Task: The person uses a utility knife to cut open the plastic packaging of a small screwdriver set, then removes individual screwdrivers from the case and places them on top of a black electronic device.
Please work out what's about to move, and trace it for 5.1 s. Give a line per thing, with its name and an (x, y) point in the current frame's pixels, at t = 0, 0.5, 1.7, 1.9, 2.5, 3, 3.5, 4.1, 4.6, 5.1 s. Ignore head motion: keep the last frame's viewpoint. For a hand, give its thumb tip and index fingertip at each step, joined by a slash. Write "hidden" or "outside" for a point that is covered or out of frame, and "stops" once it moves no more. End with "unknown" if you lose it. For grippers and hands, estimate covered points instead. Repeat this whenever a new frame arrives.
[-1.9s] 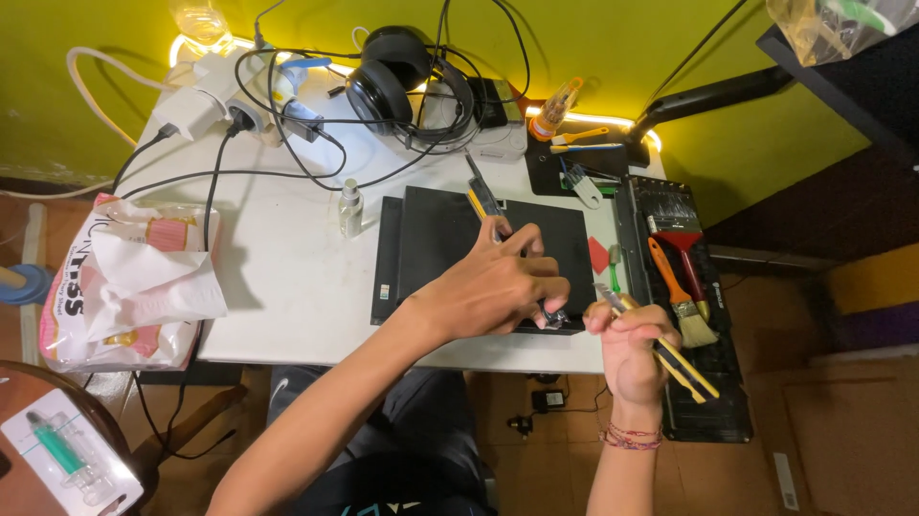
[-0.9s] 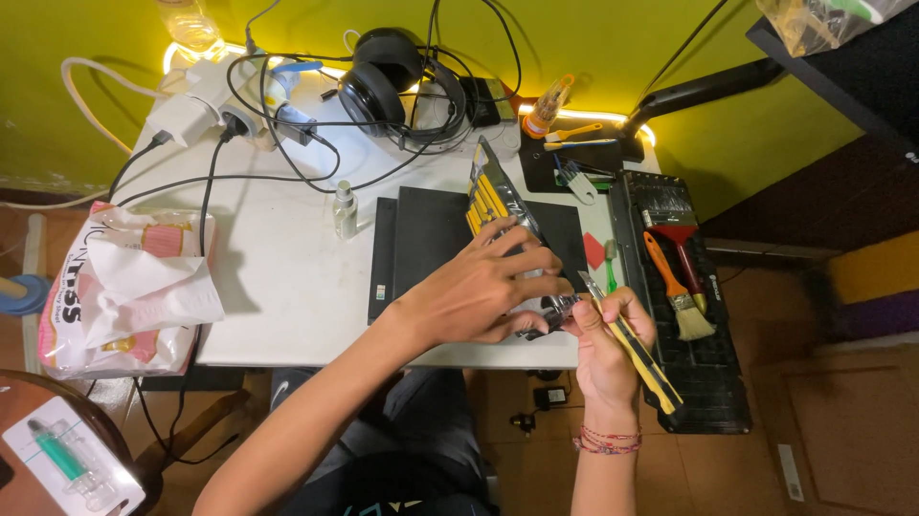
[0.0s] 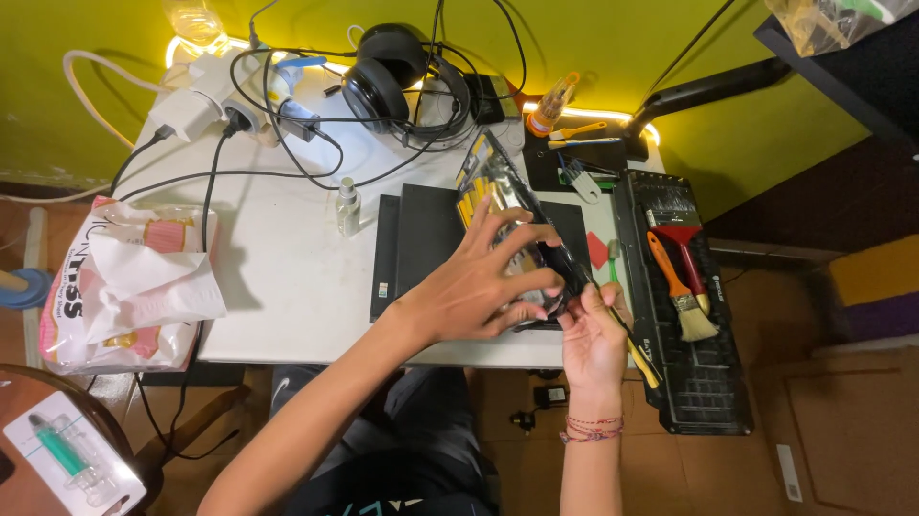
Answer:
plastic screwdriver set package: (514, 224) (500, 225) (480, 231) stops
yellow utility knife: (625, 334) (597, 336) (570, 261) (560, 259) (544, 253) (535, 252) (589, 225) (586, 233) (579, 228) (590, 241)
left hand: (554, 317)/(552, 286) (522, 306)/(540, 268) (486, 306)/(497, 288) (485, 307)/(497, 289) (487, 310)/(499, 290) (492, 310)/(501, 291) (490, 313)/(502, 293) (497, 309)/(505, 294) stops
right hand: (596, 289)/(607, 303) (554, 294)/(573, 306) (561, 264)/(572, 222) (560, 253)/(577, 207) (540, 265)/(557, 226) (530, 272)/(542, 221) (586, 238)/(601, 212) (583, 242)/(592, 223) (573, 236)/(581, 224) (602, 233)/(602, 215)

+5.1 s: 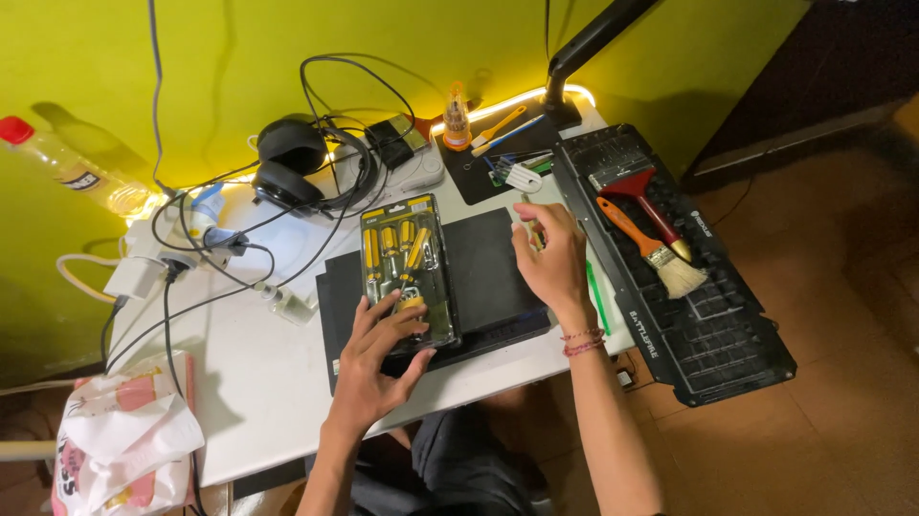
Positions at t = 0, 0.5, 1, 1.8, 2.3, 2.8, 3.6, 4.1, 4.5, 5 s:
long yellow-handled screwdriver: (412, 264) (412, 264) (412, 264) (412, 264) (412, 264) (406, 263) (405, 268) (474, 246) (485, 255) (462, 268)
left hand: (431, 348)/(427, 333) (430, 343)/(411, 334) (423, 336)/(407, 329) (377, 317)/(380, 320) (341, 311)/(357, 315) (354, 304)/(364, 313) (364, 306)/(368, 317) stops
right hand: (519, 227)/(513, 210) (455, 289)/(448, 267) (434, 330)/(451, 276) (432, 329)/(435, 290) (430, 331)/(433, 292) (422, 302)/(425, 292) (419, 272)/(415, 277) (505, 237)/(492, 234) (519, 233)/(504, 241) (480, 246)/(479, 252)

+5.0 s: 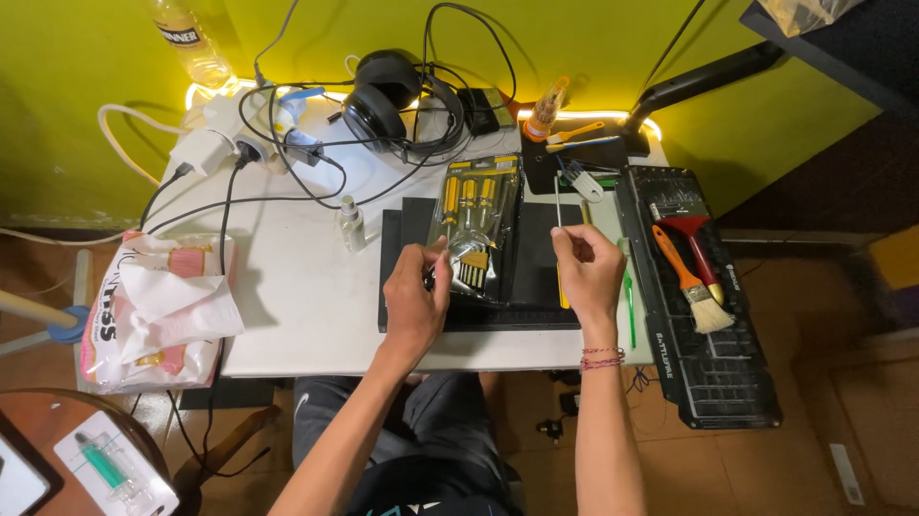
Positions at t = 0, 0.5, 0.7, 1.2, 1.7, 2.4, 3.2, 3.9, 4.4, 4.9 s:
long yellow-handled screwdriver: (561, 244) (554, 238) (550, 235) (546, 256) stops
long yellow-handled screwdriver: (449, 216) (449, 216) (449, 216) (449, 216) (452, 221) (453, 222) (559, 243) (568, 276) (553, 258) (547, 266)
right hand: (556, 233)/(553, 238) (548, 238)/(559, 238) (546, 235)/(560, 235) (470, 276)/(454, 278) (464, 266)/(439, 270) (465, 261)/(454, 274) (641, 220)/(629, 214) (614, 213)/(599, 194) (547, 196)/(542, 192) (538, 209)/(536, 206)

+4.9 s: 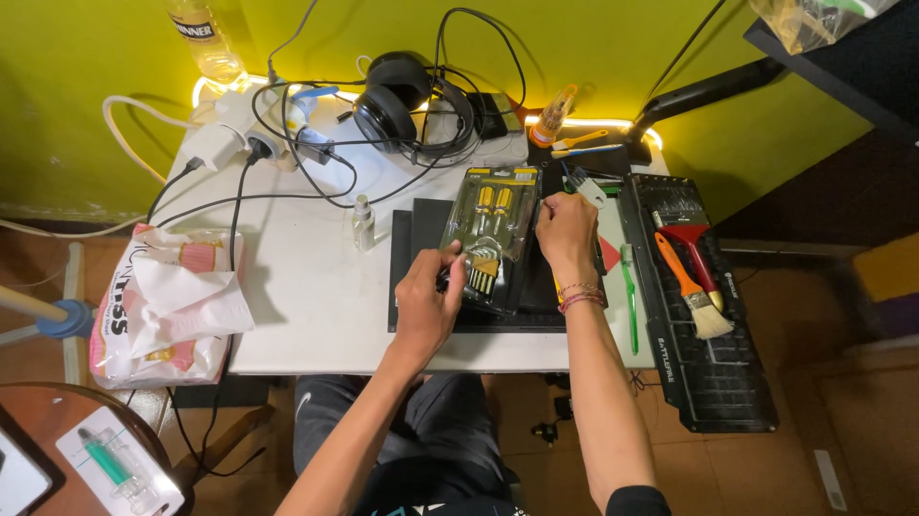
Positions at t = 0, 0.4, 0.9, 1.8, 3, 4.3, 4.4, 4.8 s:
plastic screwdriver set package: (491, 238) (491, 237) (490, 232) (483, 228) stops
stubby yellow-handled screwdriver: (485, 202) (485, 202) (485, 202) (485, 202) (468, 201) (471, 222) (476, 229) (534, 236)
left hand: (462, 259)/(458, 270) (462, 259)/(458, 270) (449, 260)/(449, 268) (441, 257)/(443, 266) (436, 253)/(441, 263) (442, 251)/(442, 262) (441, 250)/(441, 262) (446, 255)/(444, 267)
right hand: (546, 213)/(544, 210) (551, 207)/(551, 199) (497, 245)/(501, 222) (474, 215)/(491, 208) (468, 202)/(478, 200) (470, 234)/(478, 218) (476, 241)/(484, 227) (530, 246)/(540, 237)

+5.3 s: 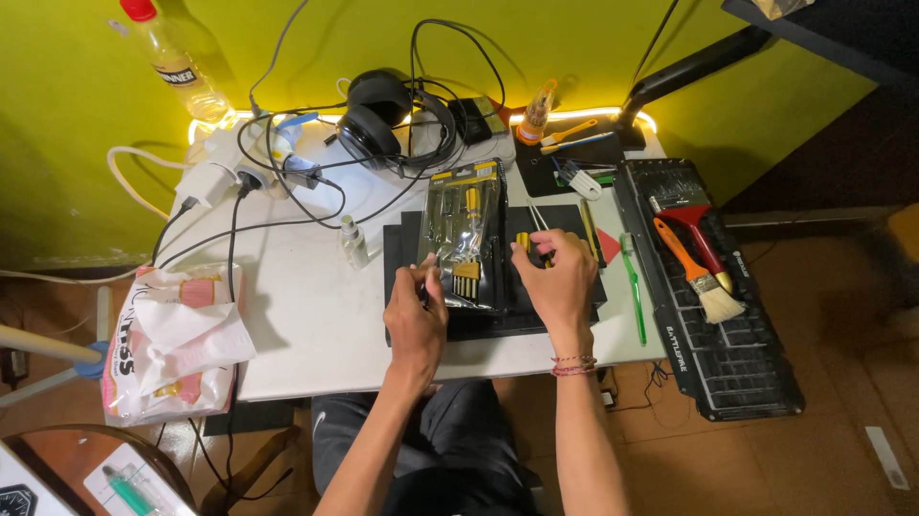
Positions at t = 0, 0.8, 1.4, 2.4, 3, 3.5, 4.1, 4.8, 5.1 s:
plastic screwdriver set package: (465, 236) (460, 234) (467, 237) (458, 239) (468, 246) (397, 226) (292, 315) (292, 304) (297, 308)
stubby yellow-handled screwdriver: (472, 204) (472, 204) (476, 227) (506, 242) hidden hidden (494, 255) stops
left hand: (431, 271)/(431, 283) (426, 276)/(429, 286) (432, 272)/(430, 282) (427, 281)/(429, 285) (451, 323)/(437, 305) (375, 309)/(318, 271) (282, 361)/(234, 343) (299, 358)/(275, 336) (358, 346)/(343, 326)
right hand: (516, 249)/(532, 243) (474, 234)/(476, 219) (475, 242)/(483, 242) (500, 250)/(519, 257) (460, 235)/(474, 215) (407, 257)/(414, 202) (299, 356)/(315, 300) (301, 348)/(312, 308) (311, 363)/(310, 308)

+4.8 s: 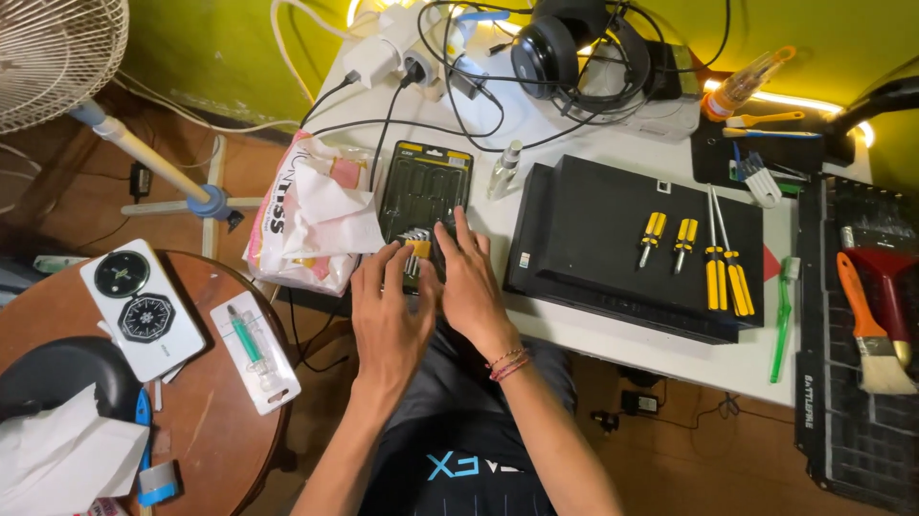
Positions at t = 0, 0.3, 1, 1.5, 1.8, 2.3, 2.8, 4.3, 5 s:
stubby yellow-handled screwdriver: (685, 241) (685, 241) (685, 241) (685, 241) (685, 241) (690, 237) (665, 226) (649, 230) (440, 215)
stubby yellow-handled screwdriver: (652, 235) (652, 235) (652, 235) (652, 235) (652, 235) (659, 233) (645, 222) (643, 234) (435, 220)
left hand: (422, 273)/(410, 245) (495, 285)/(484, 259) (494, 292)/(475, 265) (492, 289)/(467, 263) (613, 257)/(626, 218) (685, 271)/(703, 225) (656, 258)/(676, 214) (583, 299)/(587, 233) (484, 324)/(492, 326)
right hand: (424, 262)/(441, 226) (427, 280)/(441, 226) (696, 254)/(706, 237) (706, 261)/(716, 236) (705, 258)/(713, 237) (706, 260)/(718, 234) (706, 262)/(718, 235) (639, 220)/(642, 205) (423, 213)/(424, 195)

